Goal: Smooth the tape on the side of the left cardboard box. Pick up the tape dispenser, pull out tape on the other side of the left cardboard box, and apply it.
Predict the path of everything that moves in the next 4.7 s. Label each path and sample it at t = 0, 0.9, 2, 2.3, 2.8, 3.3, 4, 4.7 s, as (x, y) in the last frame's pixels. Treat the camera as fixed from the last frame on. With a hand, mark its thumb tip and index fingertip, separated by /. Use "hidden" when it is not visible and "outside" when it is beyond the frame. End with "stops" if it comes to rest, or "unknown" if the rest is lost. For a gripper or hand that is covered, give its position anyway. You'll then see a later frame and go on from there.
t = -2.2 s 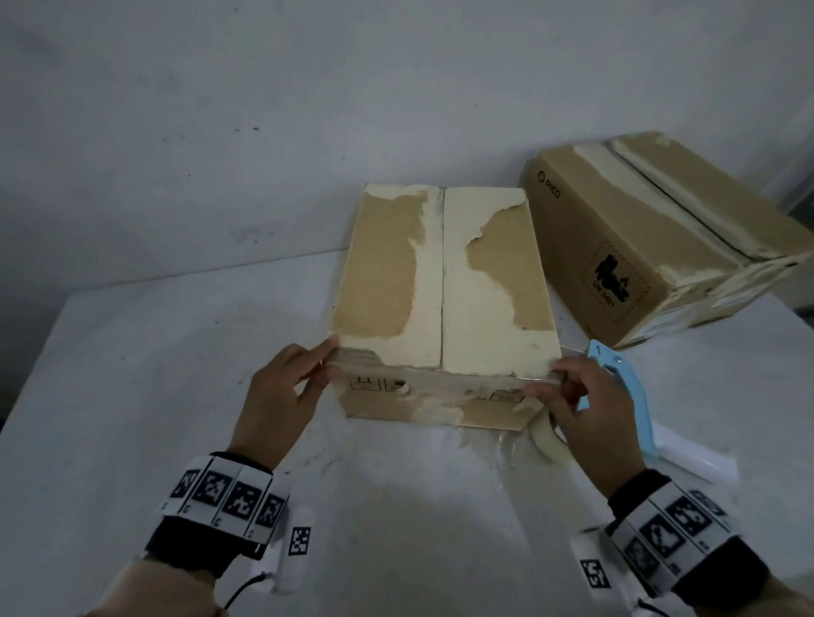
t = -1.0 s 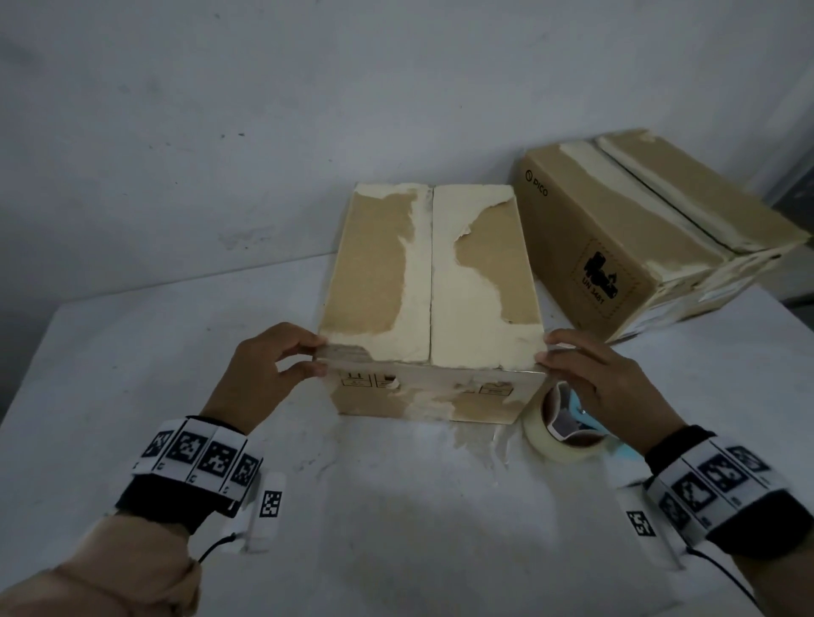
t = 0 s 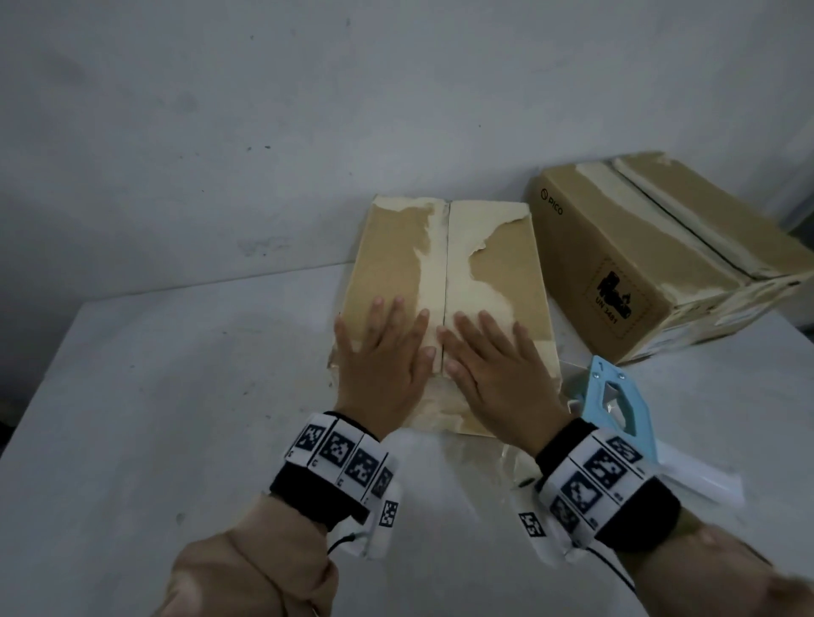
cardboard box with heavily torn top: (445, 309) (445, 309) (445, 309) (438, 320) (439, 334) (466, 400) (467, 364) (467, 364)
blue and white tape dispenser: (617, 417) (617, 417) (759, 352) (714, 276) (641, 176) (569, 121) (490, 88) (444, 126)
left hand: (432, 351)/(425, 317) (407, 330)/(374, 296) (402, 339)/(365, 306) (403, 317)/(360, 286) (409, 328)/(339, 288) (435, 431)/(360, 353) (390, 208)/(402, 238) (361, 246)/(371, 244)
right hand: (451, 352)/(446, 336) (601, 384)/(610, 349) (765, 416)/(711, 367) (685, 317)/(657, 320) (630, 228)/(573, 243) (579, 193)/(537, 197) (535, 184)/(493, 194) (500, 189)/(473, 191)

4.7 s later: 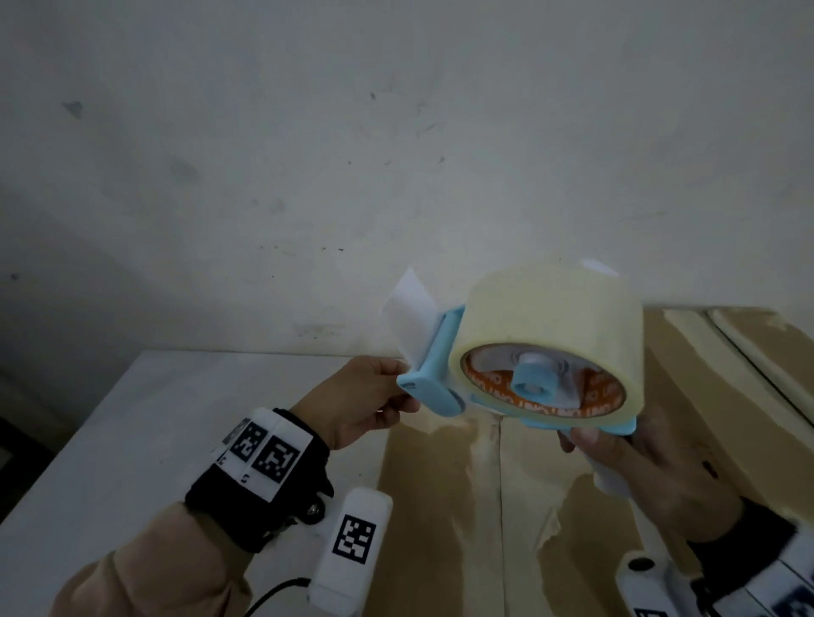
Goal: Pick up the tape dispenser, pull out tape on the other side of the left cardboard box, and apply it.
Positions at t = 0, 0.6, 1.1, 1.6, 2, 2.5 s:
blue and white tape dispenser: (534, 369) (521, 354) (499, 357) stops
left hand: (409, 385)/(420, 393) (388, 359)/(387, 376) (380, 373)/(378, 388) (387, 379)/(384, 389) (396, 395)/(396, 407) (389, 390)/(391, 408)
right hand: (588, 415)/(548, 369) (579, 375)/(556, 341) (551, 374)/(534, 353) (545, 379)/(530, 343) (543, 380)/(539, 364) (537, 380)/(547, 369)

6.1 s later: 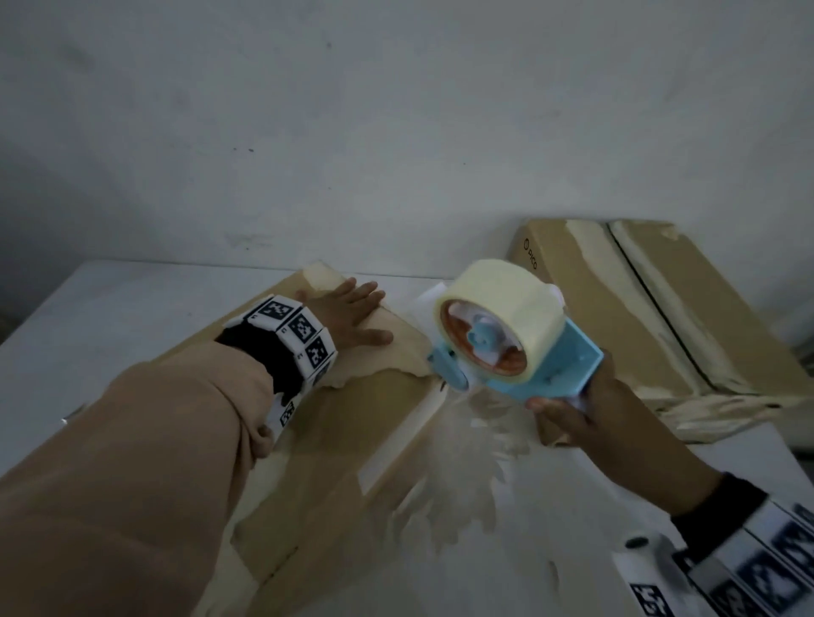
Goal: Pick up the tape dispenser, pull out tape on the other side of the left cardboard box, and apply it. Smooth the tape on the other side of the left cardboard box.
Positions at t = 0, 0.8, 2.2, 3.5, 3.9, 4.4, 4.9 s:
blue and white tape dispenser: (509, 341) (518, 377) (445, 461) stops
left hand: (388, 339)/(377, 295) (386, 342)/(377, 292) (367, 308)/(382, 288) (301, 273)/(291, 284) (293, 279)/(285, 285) (294, 281)/(302, 275) (291, 282)/(315, 276)
right hand: (530, 413)/(536, 350) (562, 457)/(567, 382) (401, 332)/(419, 309) (376, 316)/(414, 368) (386, 328)/(425, 367) (386, 326)/(411, 314) (386, 313)/(397, 297)

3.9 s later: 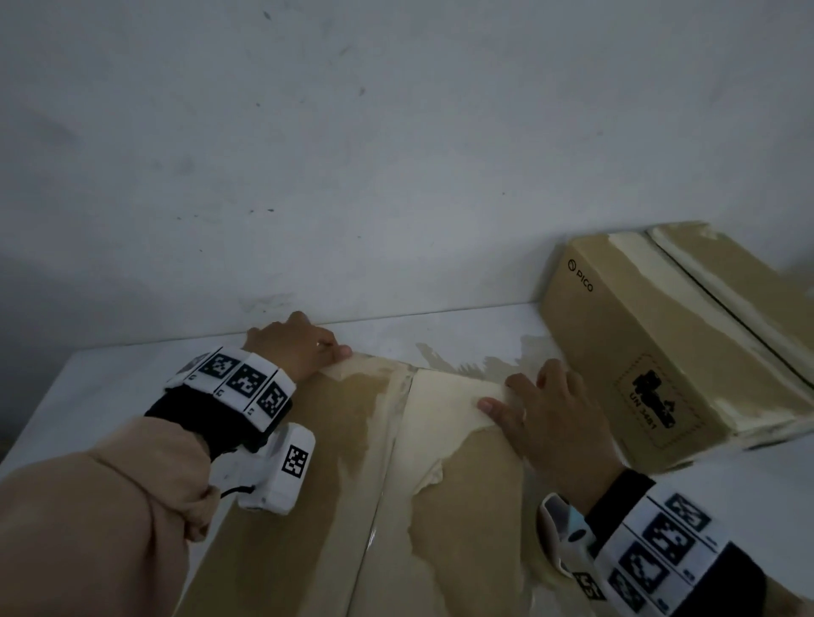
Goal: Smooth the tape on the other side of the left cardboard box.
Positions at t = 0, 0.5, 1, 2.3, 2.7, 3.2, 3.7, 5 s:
cardboard box with heavily torn top: (379, 506) (379, 506) (379, 506) (379, 506) (376, 494) (366, 454) (360, 430) (179, 405)
left hand: (351, 348)/(335, 353) (352, 350)/(352, 339) (348, 352)/(368, 338) (345, 353)/(347, 328) (377, 580)/(359, 459) (406, 566)/(353, 477) (369, 492)/(360, 486) (60, 433)/(53, 392)
right hand: (482, 392)/(521, 423) (475, 388)/(488, 366) (479, 376)/(473, 351) (476, 402)/(495, 353) (428, 410)/(448, 355) (414, 424)/(426, 376) (413, 439)/(430, 376) (171, 417)/(190, 369)

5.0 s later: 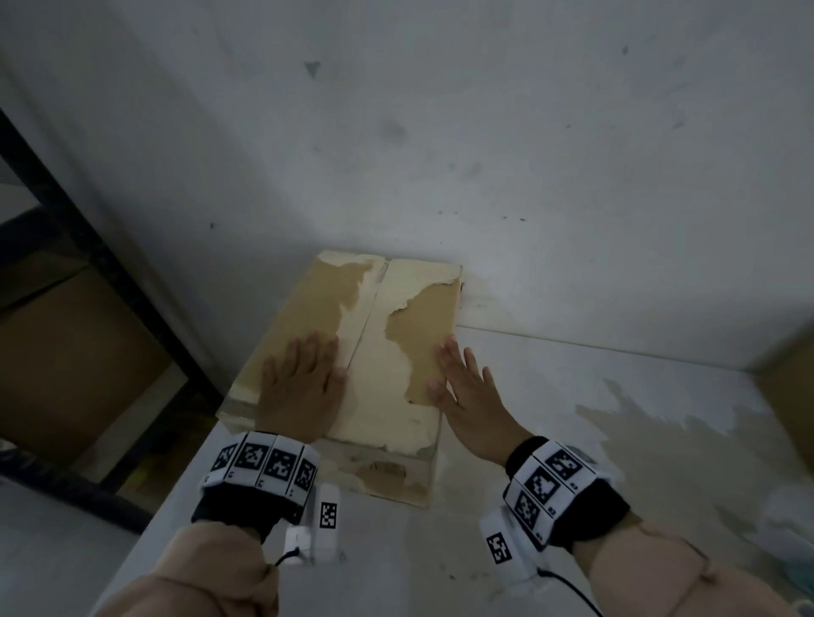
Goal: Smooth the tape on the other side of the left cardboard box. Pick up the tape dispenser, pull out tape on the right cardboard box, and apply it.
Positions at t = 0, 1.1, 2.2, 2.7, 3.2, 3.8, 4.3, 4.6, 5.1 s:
cardboard box with heavily torn top: (354, 369) (476, 379) stops
cardboard box with dark open seam: (791, 397) (791, 397) (791, 397) (791, 397) outside outside outside outside outside
blue and white tape dispenser: (791, 547) (791, 547) outside outside outside outside outside outside outside
left hand: (340, 366)/(334, 331) (500, 449)/(480, 402) (723, 523)/(683, 480) outside outside outside outside/(793, 446) outside/(757, 402) outside/(796, 454)
right hand: (428, 380)/(437, 343) (620, 537)/(613, 480) outside outside outside outside outside outside outside

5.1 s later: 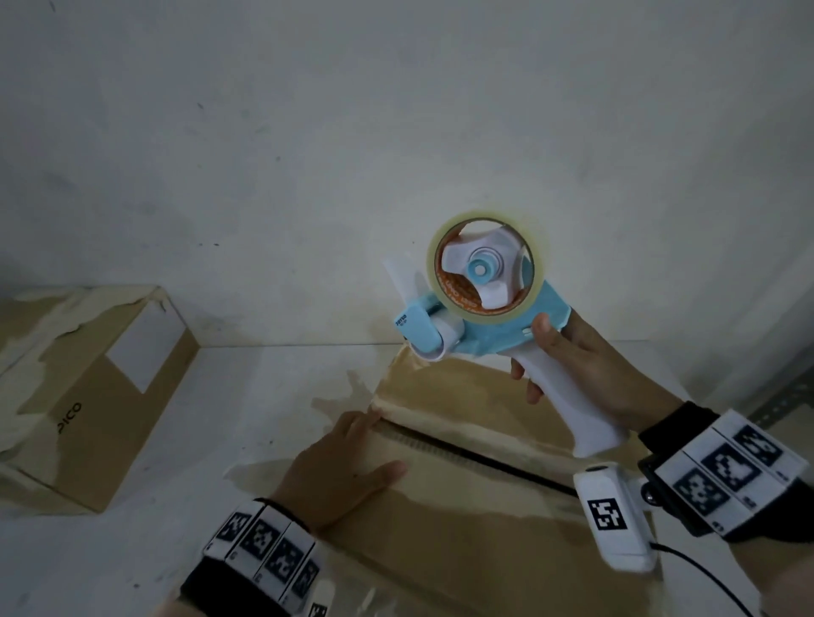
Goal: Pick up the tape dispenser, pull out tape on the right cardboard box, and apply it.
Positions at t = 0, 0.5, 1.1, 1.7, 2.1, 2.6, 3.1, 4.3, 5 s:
blue and white tape dispenser: (487, 305) (483, 322) (480, 320) (495, 309) (498, 312) (509, 311) (528, 322) (469, 361) (409, 377)
left hand: (410, 462)/(384, 403) (422, 429)/(407, 388) (378, 345)/(405, 368) (405, 339)/(423, 338) (420, 360)/(433, 353) (424, 348)/(435, 346) (397, 342)/(399, 347) (367, 372)/(365, 379) (354, 391)/(355, 387)
right hand: (547, 318)/(507, 317) (543, 335)/(506, 330) (534, 332)/(499, 319) (545, 336)/(499, 325) (547, 339)/(493, 334) (562, 339)/(504, 327) (574, 341)/(521, 334) (529, 385)/(510, 360) (469, 411)/(475, 376)

